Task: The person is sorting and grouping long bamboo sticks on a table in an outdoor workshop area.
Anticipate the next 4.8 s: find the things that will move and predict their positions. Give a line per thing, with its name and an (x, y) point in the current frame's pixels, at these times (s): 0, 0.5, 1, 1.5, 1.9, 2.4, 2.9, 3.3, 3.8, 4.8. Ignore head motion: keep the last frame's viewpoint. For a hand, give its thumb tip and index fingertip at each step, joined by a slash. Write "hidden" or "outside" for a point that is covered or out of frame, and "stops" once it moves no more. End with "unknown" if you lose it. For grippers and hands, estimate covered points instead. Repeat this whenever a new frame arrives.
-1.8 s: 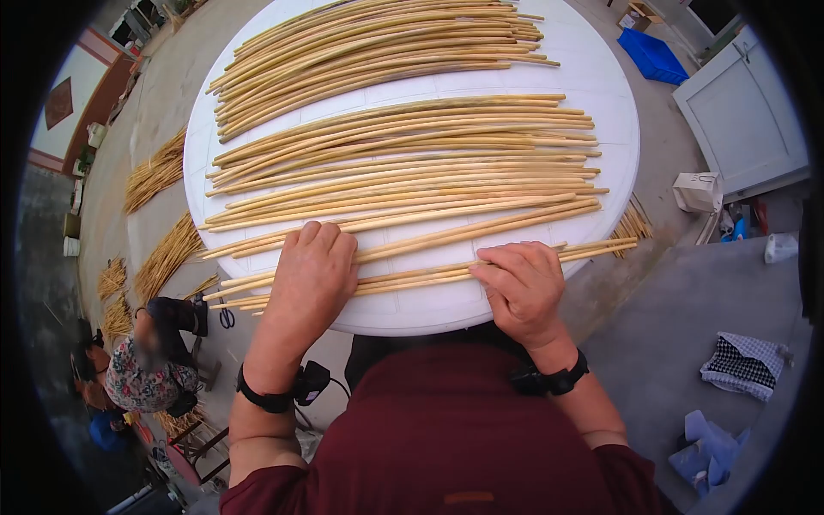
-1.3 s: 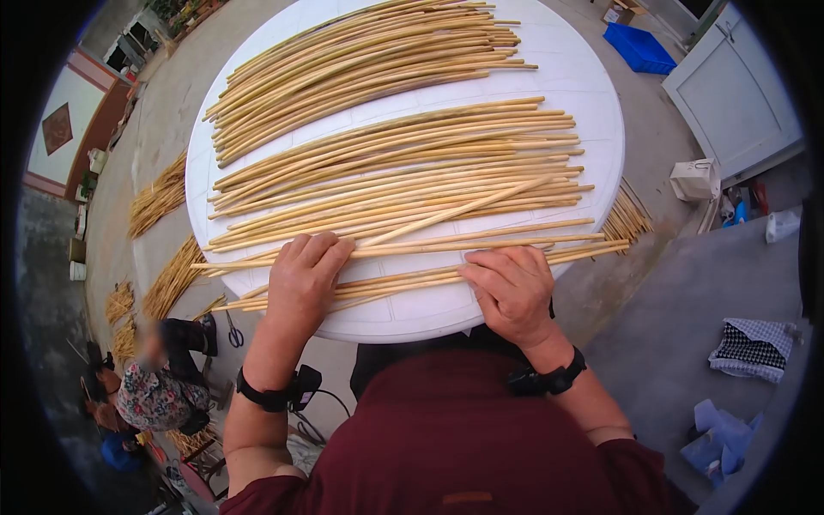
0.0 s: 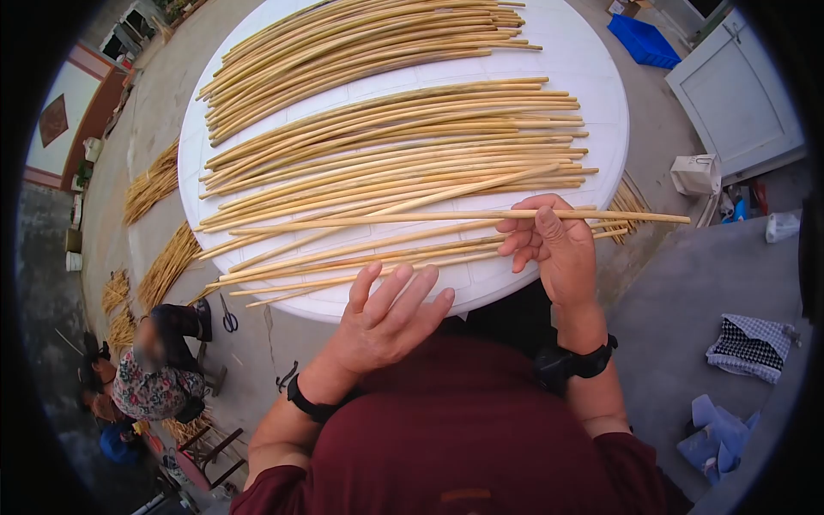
large bundle of bamboo sticks: (393, 174) (399, 183) (405, 187) (405, 192) (406, 192) (406, 197) (403, 190) (393, 188) (368, 182) (408, 165)
small bunch of bamboo sticks: hidden hidden hidden hidden hidden hidden hidden (446, 284) (686, 204) (641, 207)
left hand: (421, 301)/(445, 290) (415, 272)/(395, 218) (425, 299)/(414, 247) (401, 297)/(420, 269) (405, 299)/(419, 270) (378, 272)/(380, 269) (365, 286)/(374, 272) (409, 306)/(425, 299) (450, 256)/(413, 171) (367, 170)/(376, 141)
right hand: (548, 200)/(514, 208) (563, 212)/(529, 252) (489, 289)/(485, 240) (501, 279)/(498, 263) (498, 280)/(494, 265) (499, 297)/(495, 287) (484, 291)/(484, 282) (498, 275)/(498, 265) (613, 210)/(596, 191) (593, 214)/(542, 227)

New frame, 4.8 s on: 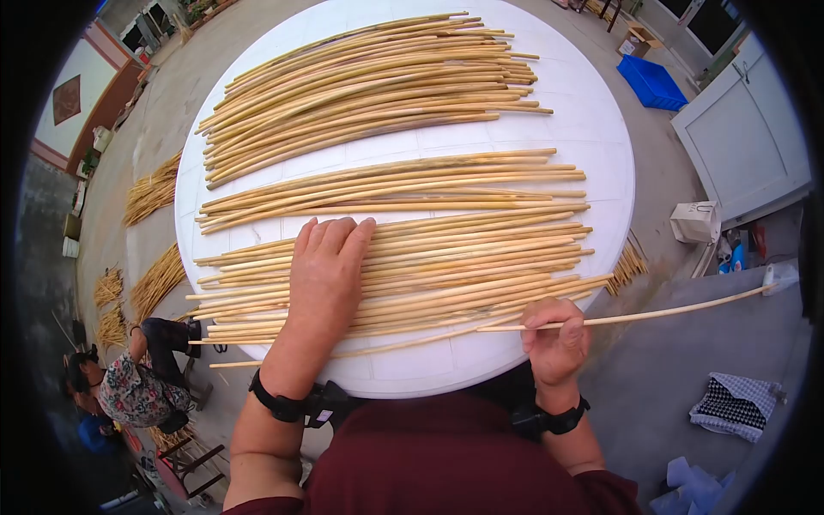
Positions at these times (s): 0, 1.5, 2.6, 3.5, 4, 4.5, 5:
large bundle of bamboo sticks: (399, 257) (392, 246) (390, 241) (422, 245) (410, 251) (419, 273) (419, 273)
small bunch of bamboo sticks: (631, 317) (657, 253) (661, 255) (666, 254) (666, 255) (669, 251) (675, 250)
left hand: (358, 250)/(369, 222) (383, 254)/(370, 187) (401, 278)/(393, 200) (404, 291)/(394, 235) (373, 221)/(373, 215) (362, 221)/(356, 214) (51, 248)/(34, 215)
right hand: (581, 324)/(528, 326) (571, 306)/(532, 315) (570, 309)/(533, 317) (568, 307)/(530, 316) stops

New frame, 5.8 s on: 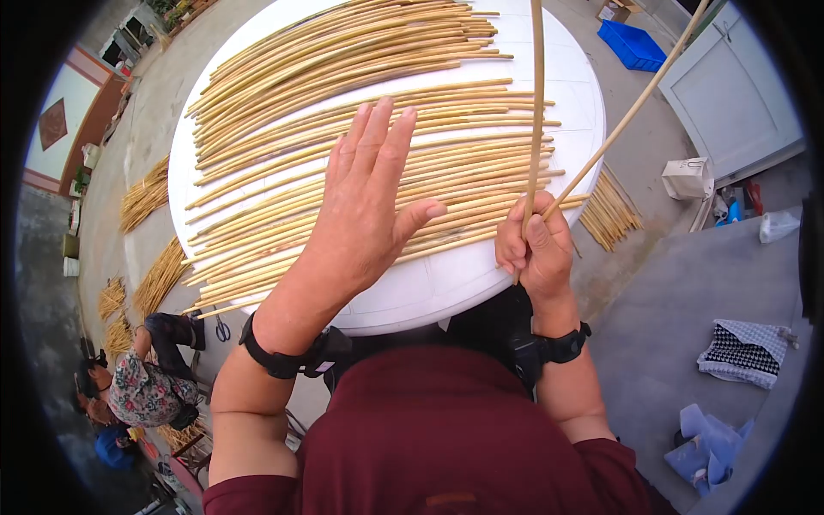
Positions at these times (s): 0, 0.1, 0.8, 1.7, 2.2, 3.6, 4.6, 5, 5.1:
large bundle of bamboo sticks: (399, 193) (384, 192) (372, 172) (377, 169) (352, 178) (344, 183) (344, 170) (367, 166) (373, 162)
small bunch of bamboo sticks: (592, 148) (607, 147) (627, 147) (637, 134) (662, 201) (340, 213) (572, 76) (639, 106) (634, 108)
left hand: (441, 209)/(404, 115) (412, 264)/(370, 182) (392, 257)/(368, 177) (402, 286)/(356, 200) (326, 250)/(323, 240) (331, 311)/(340, 299) (378, 245)/(343, 176) (382, 208)/(350, 147) (382, 210)/(350, 149)
right hand: (540, 218)/(511, 213) (555, 226)/(528, 210) (546, 212)/(526, 210) (561, 201)/(557, 169) (602, 212)/(601, 190) (465, 259)/(468, 248) (510, 208)/(507, 201) (543, 201)/(537, 199) (542, 199)/(537, 197)

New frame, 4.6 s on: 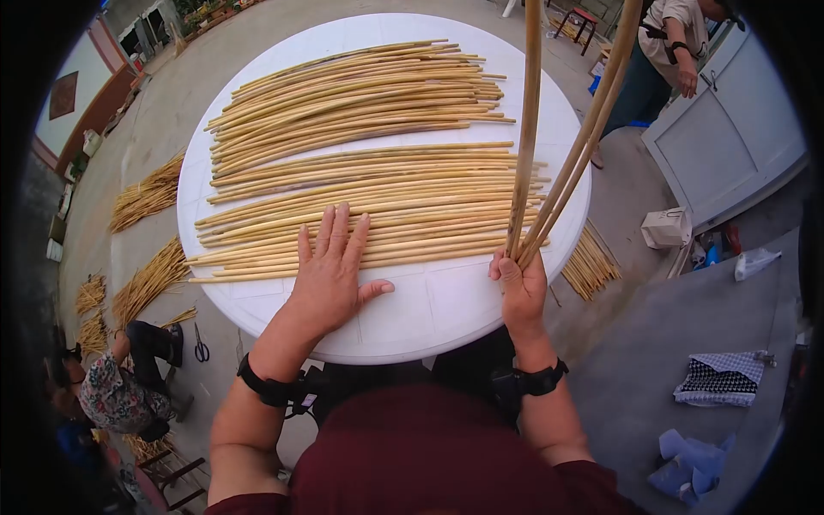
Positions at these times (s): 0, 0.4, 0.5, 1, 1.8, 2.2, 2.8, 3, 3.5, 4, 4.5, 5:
large bundle of bamboo sticks: (373, 212) (389, 213) (394, 210) (393, 202) (404, 205) (401, 209) (389, 214) (388, 213) (394, 215) (390, 217) (388, 216) (383, 213)
small bunch of bamboo sticks: (566, 148) (619, 173) (615, 174) (606, 172) (587, 195) (571, 211) (563, 208) (585, 208) (593, 213) (583, 179) (591, 164) (594, 154)
left hand: (388, 282)/(361, 217) (392, 250)/(368, 191) (392, 251)/(368, 192) (398, 203)/(372, 145) (389, 217)/(369, 163) (413, 219)/(390, 165) (430, 224)/(407, 168) (441, 240)/(426, 182) (413, 256)/(403, 196) (418, 305)/(404, 234) (397, 243)/(373, 183) (391, 232)/(366, 173)
right hand: (507, 257)/(504, 251) (534, 252)/(529, 250) (533, 250)/(529, 248) (532, 246)/(529, 243) (579, 283)/(576, 276) (564, 308)/(558, 304) (553, 309)/(547, 302) (566, 305)/(562, 296) (571, 297)/(568, 284) (544, 247)/(536, 242) stops

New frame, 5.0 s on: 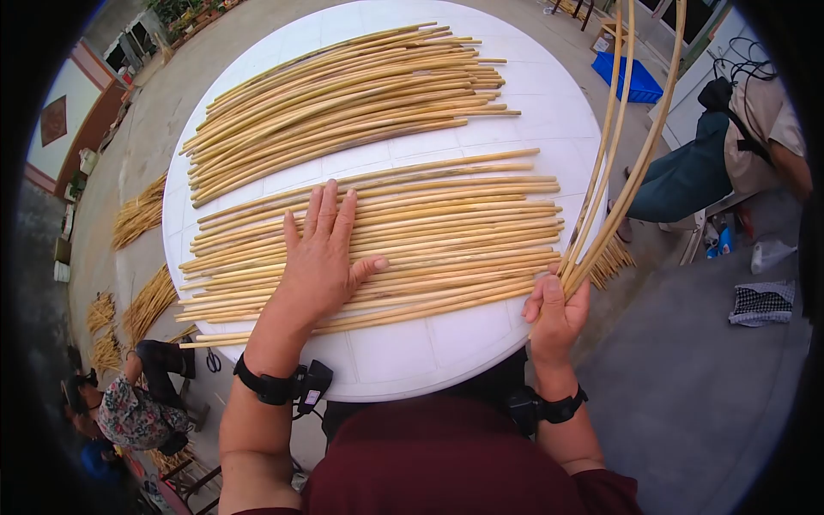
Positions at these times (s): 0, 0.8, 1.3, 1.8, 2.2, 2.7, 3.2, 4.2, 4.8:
large bundle of bamboo sticks: (371, 242) (373, 249) (381, 256) (385, 258) (391, 276) (377, 267) (300, 281) (345, 238) (352, 256)
small bunch of bamboo sticks: (618, 161) (623, 157) (628, 172) (601, 226) (641, 216) (485, 185) (543, 171) (550, 143) (556, 128)
left hand: (383, 261)/(349, 193) (370, 214)/(371, 198) (400, 283)/(378, 200) (386, 331)/(382, 218) (383, 346)/(387, 245) (359, 315)/(370, 258) (315, 382)/(326, 379) (280, 256)/(303, 221) (322, 286)/(335, 232)
right hand: (552, 276)/(548, 268) (555, 275)/(551, 267) (559, 278)/(554, 268) (577, 326)/(570, 326) (585, 334)/(577, 326) (473, 319)/(474, 313) (499, 303)/(491, 299) (495, 309)/(490, 303) (495, 316)/(490, 309)

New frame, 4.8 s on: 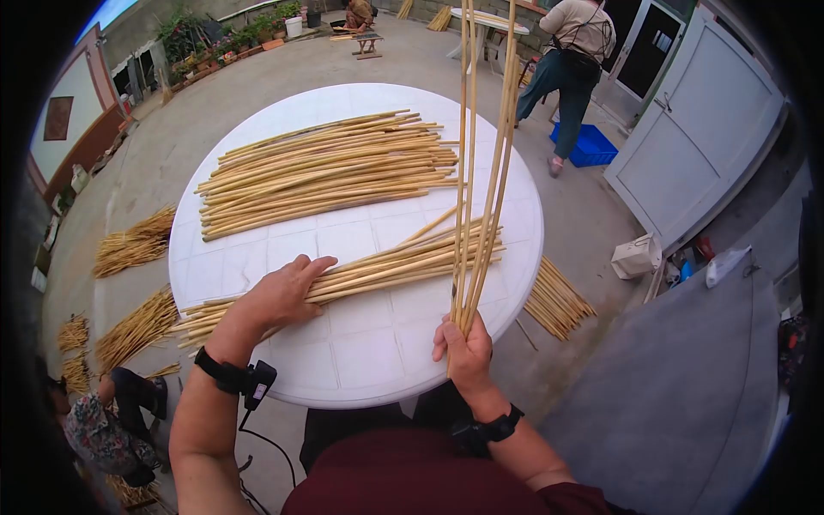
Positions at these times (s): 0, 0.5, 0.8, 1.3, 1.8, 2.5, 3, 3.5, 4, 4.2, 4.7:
large bundle of bamboo sticks: (341, 281) (341, 276) (345, 275) (334, 269) (345, 273) (384, 301) (396, 307) (371, 302) (339, 302) (335, 289) (218, 178)
small bunch of bamboo sticks: (483, 187) (488, 185) (552, 192) (535, 229) (530, 235) (402, 258) (410, 293) hidden hidden hidden hidden
left hand: (316, 304)/(329, 264) (312, 289)/(328, 260) (314, 285)/(332, 264) (319, 287)/(319, 251) (315, 291)/(330, 257) (322, 294)/(335, 286) (317, 299)/(352, 275) (329, 293)/(344, 283) (316, 298)/(327, 283) (322, 311)/(347, 286) (321, 204)/(249, 137)
right hand: (448, 323)/(444, 320) (449, 323)/(448, 319) (467, 323)/(465, 321) (471, 321)/(465, 317) (470, 319)/(465, 314) (498, 307)/(492, 295) (470, 301)/(458, 296) (427, 335)/(417, 285) (389, 311)/(374, 292) (393, 300)/(381, 283) (271, 251)/(284, 187)

